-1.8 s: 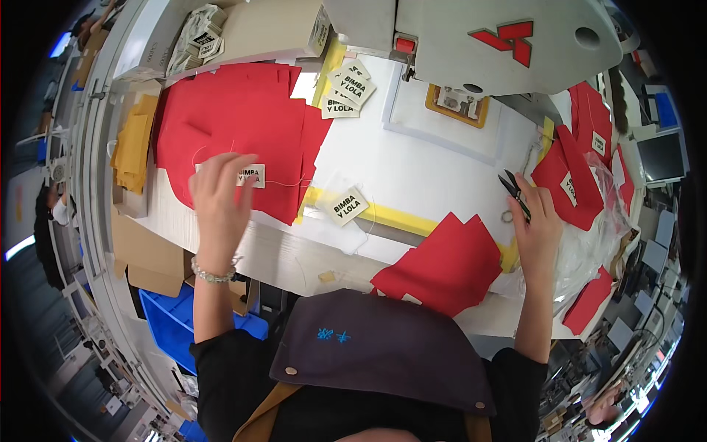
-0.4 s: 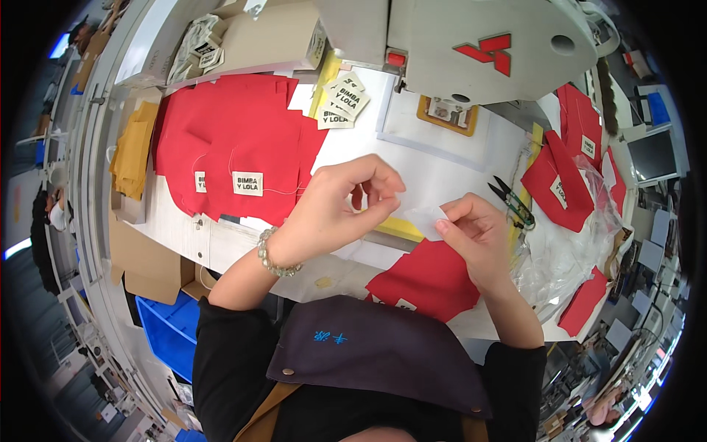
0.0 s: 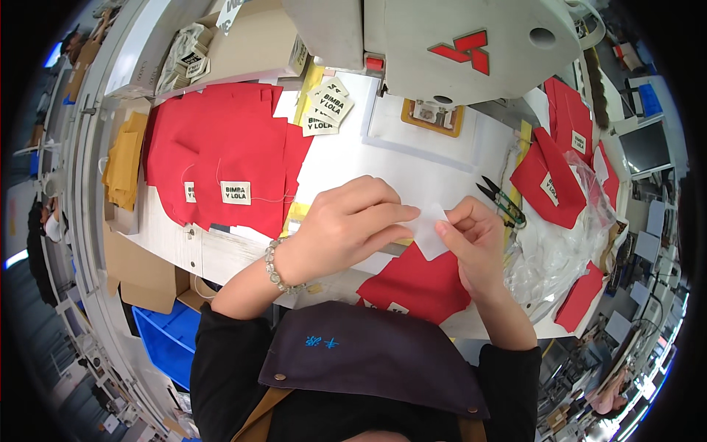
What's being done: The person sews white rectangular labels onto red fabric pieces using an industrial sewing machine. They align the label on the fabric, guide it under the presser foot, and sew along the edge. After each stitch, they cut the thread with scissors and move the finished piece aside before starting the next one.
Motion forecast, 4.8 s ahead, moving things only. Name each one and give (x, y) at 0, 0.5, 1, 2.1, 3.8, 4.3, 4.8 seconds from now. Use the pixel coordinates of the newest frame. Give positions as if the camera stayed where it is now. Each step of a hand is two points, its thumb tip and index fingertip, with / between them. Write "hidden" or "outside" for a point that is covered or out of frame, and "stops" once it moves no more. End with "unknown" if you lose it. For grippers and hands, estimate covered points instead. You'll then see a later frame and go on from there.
translucent white backing square: (429, 231) (434, 234) (442, 238) (445, 237) (438, 150) (425, 143) (441, 151)
left hand: (405, 231)/(413, 212) (408, 232)/(400, 227) (424, 233)/(430, 219) (414, 221)/(431, 207) (402, 165)/(418, 155) (394, 166)/(408, 141) (436, 177)/(447, 128)
right hand: (436, 226)/(444, 225) (432, 230)/(442, 229) (442, 231)/(435, 217) (443, 230)/(437, 218) (456, 171)/(454, 160) (436, 184)/(439, 149) (435, 183)/(440, 149)

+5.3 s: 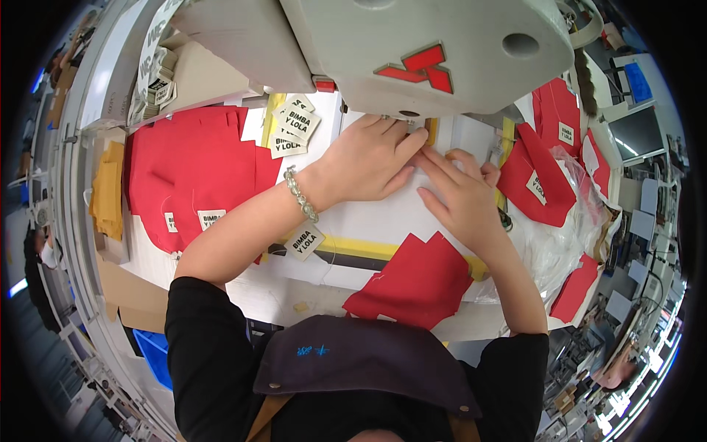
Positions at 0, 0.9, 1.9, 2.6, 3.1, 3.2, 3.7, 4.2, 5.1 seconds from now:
black and green thread snips: (504, 217) (495, 220) (507, 236) stops
translucent white backing square: (410, 147) (403, 122) (403, 122) (403, 122) (403, 122) (403, 122) (403, 122) (403, 122) hidden
red fabric piece: (416, 278) (420, 292) (413, 225) (415, 228) (412, 230) (419, 233) (458, 221) (470, 168) (401, 142)
left hand: (406, 170)/(419, 134) (450, 251)/(450, 250) (423, 262)/(428, 252) (402, 315)/(399, 289) (391, 296)/(415, 262) (390, 293)/(414, 265) (388, 252)/(406, 240) (397, 189)/(415, 177) (345, 164)/(346, 144)
right hand: (425, 193)/(425, 160) (495, 231)/(503, 211) (452, 235)/(469, 193) (444, 250)/(444, 225) (430, 268)/(426, 231) (440, 261)/(436, 222) (475, 248)/(495, 195) (488, 190)/(509, 136) (442, 176)/(435, 159)

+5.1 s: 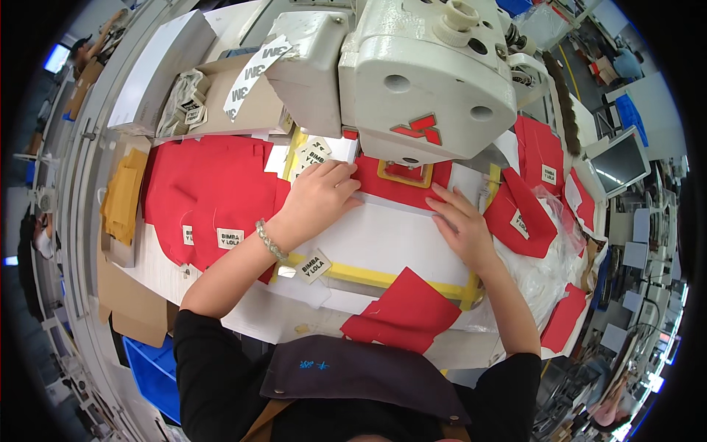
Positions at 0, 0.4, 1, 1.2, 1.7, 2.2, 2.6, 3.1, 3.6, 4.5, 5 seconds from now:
red fabric piece: (403, 186) (399, 185) (398, 186) (402, 186) (400, 186) (398, 183) (395, 180) (395, 180) (389, 188) (412, 195) (410, 194)
white BIMBA Y LOLA label: (313, 265) (313, 265) (313, 265) (313, 265) (313, 265) (313, 265) (314, 265) (363, 250) (410, 181) (405, 169) (406, 171)
left hand: (353, 203)/(356, 185) (350, 202)/(350, 189) (349, 202)/(349, 193) (349, 201)/(353, 191) (342, 203)/(350, 193) (324, 201)/(341, 191) (311, 259)/(310, 250) (358, 252)/(365, 239) (363, 218)/(374, 200) (391, 223)/(397, 175) (397, 224)/(399, 174)
right hand: (436, 217)/(431, 202) (438, 216)/(432, 201) (452, 210)/(443, 200) (460, 213)/(450, 204) (451, 220)/(445, 209) (460, 230)/(447, 206) (438, 250)/(427, 234) (368, 250)/(371, 232) (417, 179)/(415, 171) (411, 161)/(412, 153) (434, 187)/(424, 177)

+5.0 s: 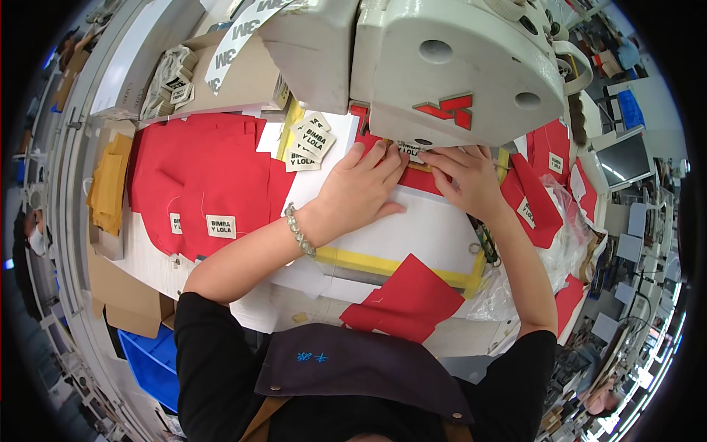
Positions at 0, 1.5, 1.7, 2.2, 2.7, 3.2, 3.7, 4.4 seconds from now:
red fabric piece: (414, 176) (396, 172) stops
left hand: (400, 207)/(403, 154) (388, 189)/(372, 138) stops
right hand: (439, 169)/(429, 158) (427, 174)/(401, 153) (423, 179)/(399, 154) (425, 180)/(401, 157) (426, 178)/(403, 157) (434, 179)/(407, 155) stops

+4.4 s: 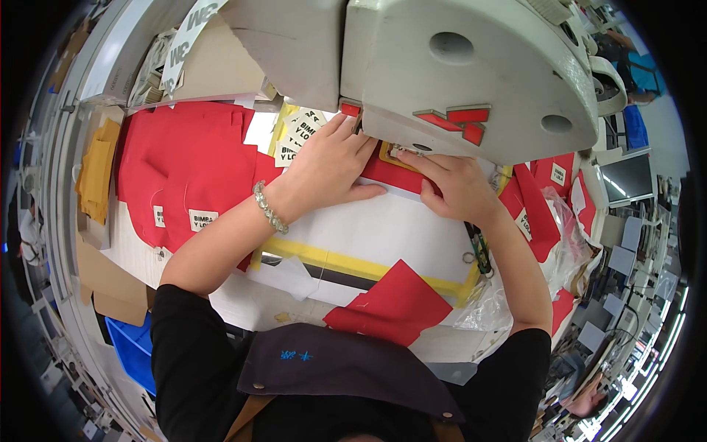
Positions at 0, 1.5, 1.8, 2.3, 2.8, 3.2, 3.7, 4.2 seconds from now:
red fabric piece: (393, 172) (388, 155) (388, 157) (375, 163) (376, 171) (379, 175) (385, 175) (392, 176)
white BIMBA Y LOLA label: (400, 149) hidden hidden (379, 144) (384, 147) (391, 155) (393, 155) hidden
left hand: (381, 190)/(368, 137) (377, 169)/(369, 126) (372, 172)/(354, 133) (344, 175)/(344, 121) (345, 153)/(361, 147) (354, 160)/(374, 152) (357, 161)/(387, 158) (371, 164)/(394, 156)
right hand: (432, 181)/(402, 154) (426, 167)/(408, 141) (432, 182)/(418, 158) (428, 173)/(408, 161) (431, 189)/(416, 174) (431, 193)/(417, 178) (427, 192)/(414, 174) (428, 184)/(413, 168)

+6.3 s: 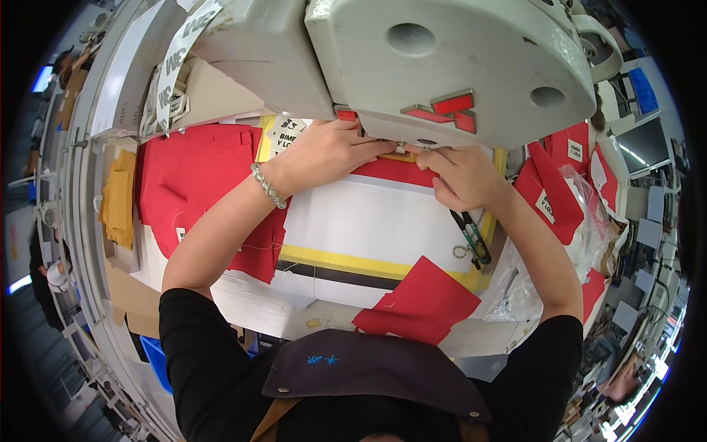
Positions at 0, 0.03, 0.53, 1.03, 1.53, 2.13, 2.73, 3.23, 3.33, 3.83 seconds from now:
red fabric piece: (395, 170) (396, 170) (394, 172) (397, 154) (395, 154) (412, 165) (413, 167) (419, 164) (412, 171) (402, 194)
white BIMBA Y LOLA label: (400, 148) (400, 148) (397, 149) hidden hidden (414, 150) (414, 150) (416, 148) (412, 158) (400, 203)
left hand: (368, 159)/(388, 147) (368, 159)/(389, 147) (357, 159)/(387, 147) (354, 144)/(367, 136) (343, 144)/(368, 134) (346, 179)/(365, 168) (352, 181)/(369, 168) (377, 183)/(387, 170) (373, 196)/(385, 183) (354, 243)/(369, 226)
right hand: (442, 180)/(423, 167) (442, 180)/(424, 167) (437, 180)/(420, 169) (450, 169)/(434, 155) (446, 166)/(430, 150) (453, 191)/(455, 178) (465, 193)/(457, 182) (463, 191)/(461, 182) (462, 204)/(458, 195) (455, 251)/(460, 242)

